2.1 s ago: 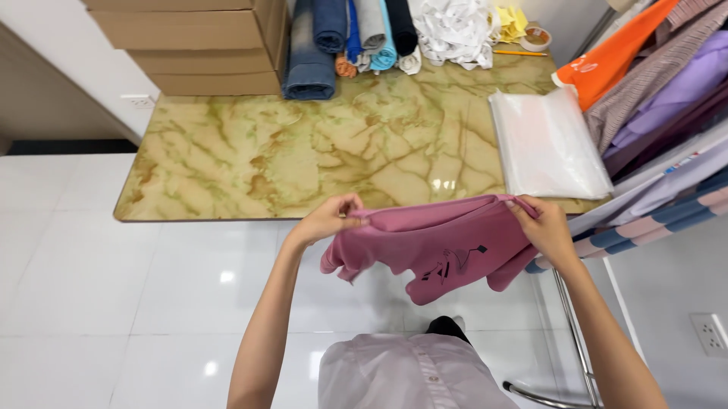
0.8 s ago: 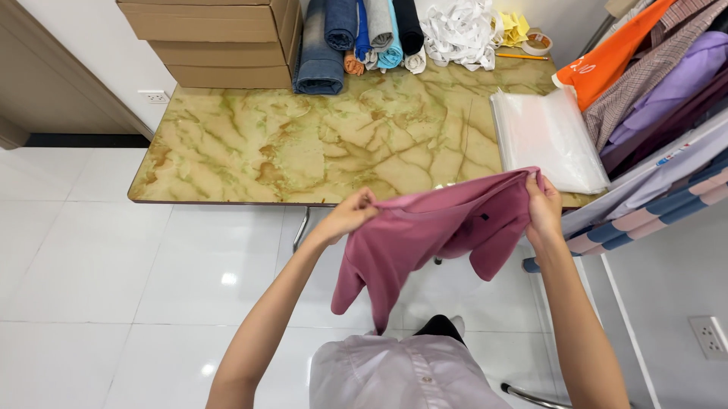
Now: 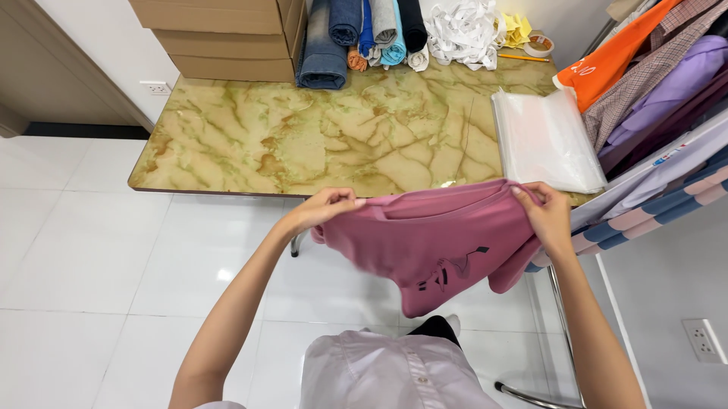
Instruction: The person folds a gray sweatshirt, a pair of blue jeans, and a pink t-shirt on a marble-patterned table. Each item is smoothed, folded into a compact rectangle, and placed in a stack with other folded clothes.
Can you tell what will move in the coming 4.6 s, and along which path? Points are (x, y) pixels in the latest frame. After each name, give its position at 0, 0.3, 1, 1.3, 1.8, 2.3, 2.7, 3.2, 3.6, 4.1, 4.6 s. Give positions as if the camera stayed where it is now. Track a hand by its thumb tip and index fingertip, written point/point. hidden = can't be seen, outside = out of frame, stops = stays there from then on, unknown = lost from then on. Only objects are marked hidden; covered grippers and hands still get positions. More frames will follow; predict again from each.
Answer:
pink t-shirt: (438, 239) (430, 240) (439, 208) (426, 215) (404, 209) (397, 218) (401, 207) (408, 214) (402, 222) (394, 219) (395, 217)
left hand: (360, 204)/(351, 213) (379, 223)/(377, 231) (349, 187)/(345, 183) (352, 192)/(348, 182) (323, 129)/(327, 139) (315, 168)/(294, 170) (307, 146)/(311, 156) (311, 170)/(303, 180) (315, 167)/(302, 182) (325, 147)/(325, 155) (404, 179)/(406, 170)
right hand: (513, 188)/(516, 189) (521, 172)/(520, 172) (514, 154)/(513, 155) (498, 165)/(496, 163) (500, 157)/(492, 165) (486, 181)/(475, 176) (491, 156)/(481, 153) (498, 171)/(493, 171) (490, 172)/(481, 178) (471, 152)/(470, 164) (402, 164)/(393, 171)

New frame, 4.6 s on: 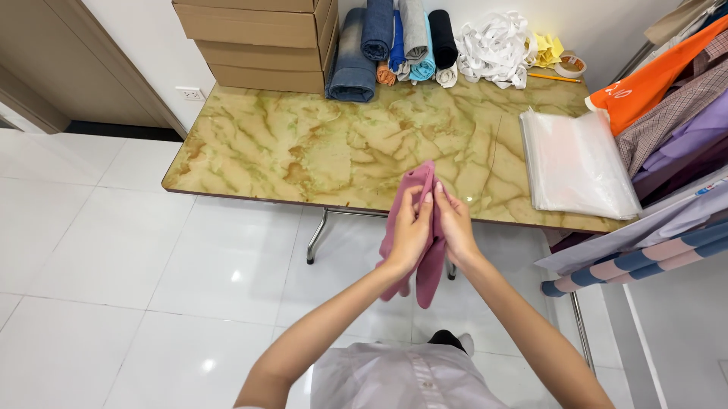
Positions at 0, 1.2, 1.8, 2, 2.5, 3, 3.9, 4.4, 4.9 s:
pink t-shirt: (419, 233) (438, 240) (438, 255) (432, 246) (436, 222) (415, 220) (406, 214) (429, 224) (439, 205)
left hand: (430, 195)/(431, 186) (405, 199)/(408, 191) (440, 193)/(425, 193) (445, 198)/(430, 182) (418, 167)/(420, 161) (449, 165)/(454, 156) (402, 148)/(406, 146) (379, 209)/(374, 189) (399, 183)/(389, 173)
right hand: (430, 180)/(419, 187) (438, 214)/(428, 190) (464, 232)/(451, 195) (471, 224)/(458, 193) (459, 224)/(455, 204) (431, 233)/(430, 223) (439, 228)/(438, 230) (487, 198)/(485, 194) (497, 185)/(491, 176)

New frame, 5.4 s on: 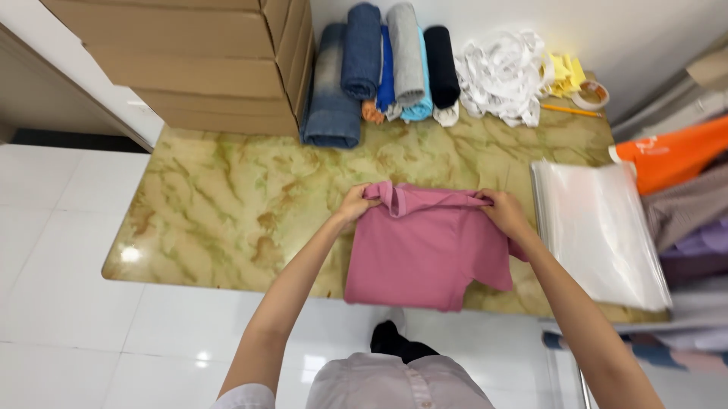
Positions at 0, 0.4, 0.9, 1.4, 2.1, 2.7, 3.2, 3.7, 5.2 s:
pink t-shirt: (421, 244) (411, 223) (415, 215) (418, 220) (416, 229) (416, 227) (410, 223) (402, 227) (410, 242)
left hand: (387, 203)/(380, 197) (378, 174)/(361, 161) (385, 149)/(375, 140) (424, 188)/(425, 167) unknown
right hand: (477, 205)/(474, 196) (448, 176)/(458, 157) (482, 190)/(501, 182) (500, 198)/(504, 207) (521, 207)/(525, 203) (514, 216)/(520, 225) (435, 183)/(440, 179) (449, 188)/(460, 186) (448, 201)/(453, 199)

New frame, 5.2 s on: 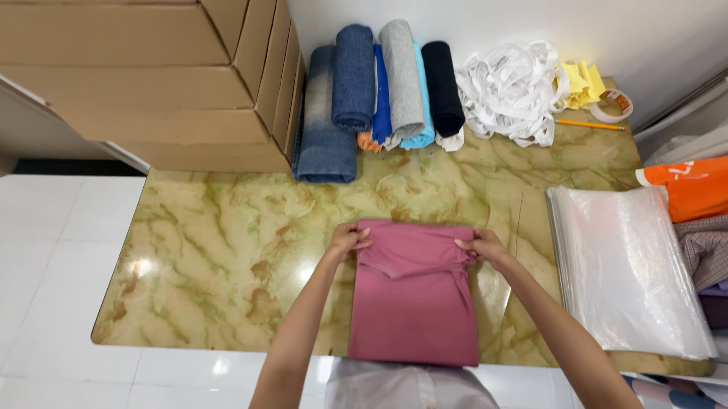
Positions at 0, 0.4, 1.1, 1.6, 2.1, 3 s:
pink t-shirt: (414, 292) (418, 268) (421, 273) stops
left hand: (372, 228)/(367, 225) (375, 189)/(374, 190) (381, 202)/(378, 208) (371, 217)/(371, 207) (427, 231)/(437, 208) (421, 234)/(430, 207)
right hand: (456, 243)/(460, 239) (458, 202)/(465, 196) (464, 204)/(467, 208) (461, 230)/(472, 216) (468, 216)/(480, 210) (470, 232)/(481, 215)

